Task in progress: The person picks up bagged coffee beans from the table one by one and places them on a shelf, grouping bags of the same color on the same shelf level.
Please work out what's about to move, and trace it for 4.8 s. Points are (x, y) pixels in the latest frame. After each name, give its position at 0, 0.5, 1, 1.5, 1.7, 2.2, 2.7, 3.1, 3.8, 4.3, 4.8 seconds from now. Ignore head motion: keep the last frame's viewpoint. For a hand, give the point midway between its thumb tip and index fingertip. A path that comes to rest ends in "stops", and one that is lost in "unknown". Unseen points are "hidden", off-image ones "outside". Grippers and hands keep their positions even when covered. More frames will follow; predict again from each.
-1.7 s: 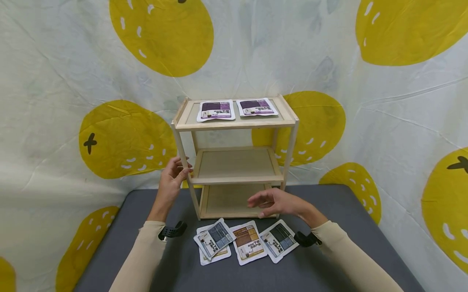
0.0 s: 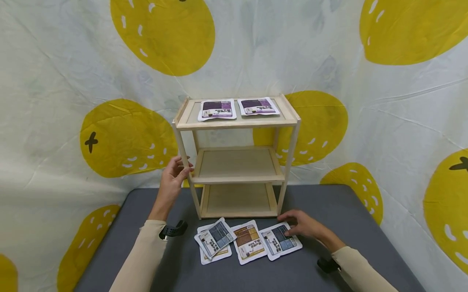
blue-gray coffee bags: (281, 240) (279, 242) (279, 239) (276, 238) (276, 237) (276, 232) (276, 228) (273, 225) (266, 215) (260, 197) (256, 181)
right hand: (286, 228) (286, 230) (288, 230) (284, 234) (284, 233) (284, 227) (281, 223) (277, 219) (272, 208) (265, 189) (261, 174)

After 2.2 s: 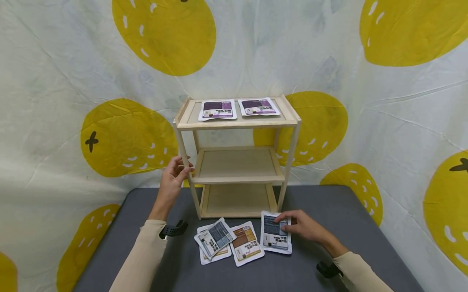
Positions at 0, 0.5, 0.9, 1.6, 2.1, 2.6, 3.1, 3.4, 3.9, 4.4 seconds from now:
blue-gray coffee bags: (276, 232) (276, 228) (273, 225) (266, 215) (260, 197) (256, 181) (252, 168) (251, 164) (251, 162) (253, 161)
right hand: (284, 227) (281, 223) (277, 220) (272, 208) (265, 190) (262, 174) (257, 161) (257, 155) (257, 154) (260, 156)

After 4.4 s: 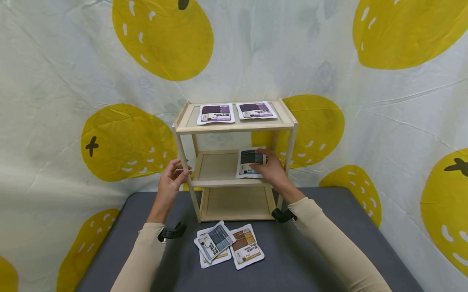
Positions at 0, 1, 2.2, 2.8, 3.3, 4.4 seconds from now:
right hand: (258, 158) (259, 159) (235, 200) (231, 213) (228, 223) (225, 234)

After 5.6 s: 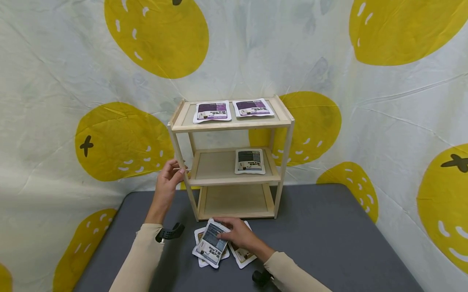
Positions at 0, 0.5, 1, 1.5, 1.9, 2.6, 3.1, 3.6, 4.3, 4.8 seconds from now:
blue-gray coffee bags: (213, 242) (217, 239) (221, 237) (225, 230) (223, 225) (221, 208) (222, 192) (223, 180) (223, 170) (223, 165)
right hand: (219, 229) (224, 232) (226, 230) (228, 224) (227, 219) (228, 200) (231, 186) (234, 176) (235, 165) (234, 159)

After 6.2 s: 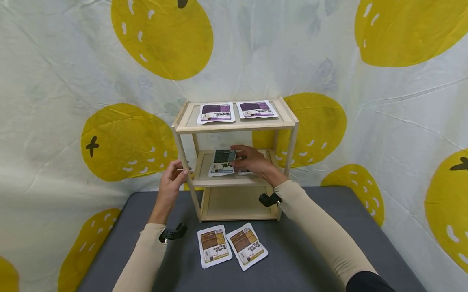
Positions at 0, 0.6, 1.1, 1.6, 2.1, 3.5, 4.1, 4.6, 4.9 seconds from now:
right hand: (236, 155) (237, 157) (239, 163) (240, 173) (240, 184) (248, 220) (255, 227) (255, 232) (253, 237)

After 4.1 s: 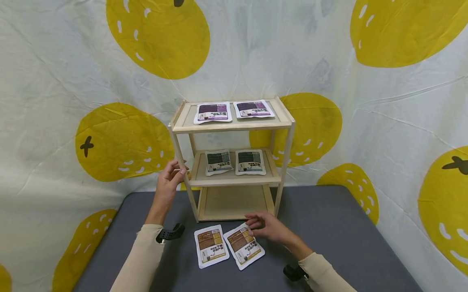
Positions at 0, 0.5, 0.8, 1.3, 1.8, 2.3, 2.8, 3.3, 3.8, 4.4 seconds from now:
brown and orange coffee bag: (244, 246) (244, 246) (242, 247) (243, 248) (244, 250) (241, 236) (245, 220) (246, 209) (246, 203) (249, 200)
right hand: (252, 226) (252, 231) (250, 237) (249, 237) (247, 246) (247, 231) (253, 215) (254, 205) (254, 198) (258, 197)

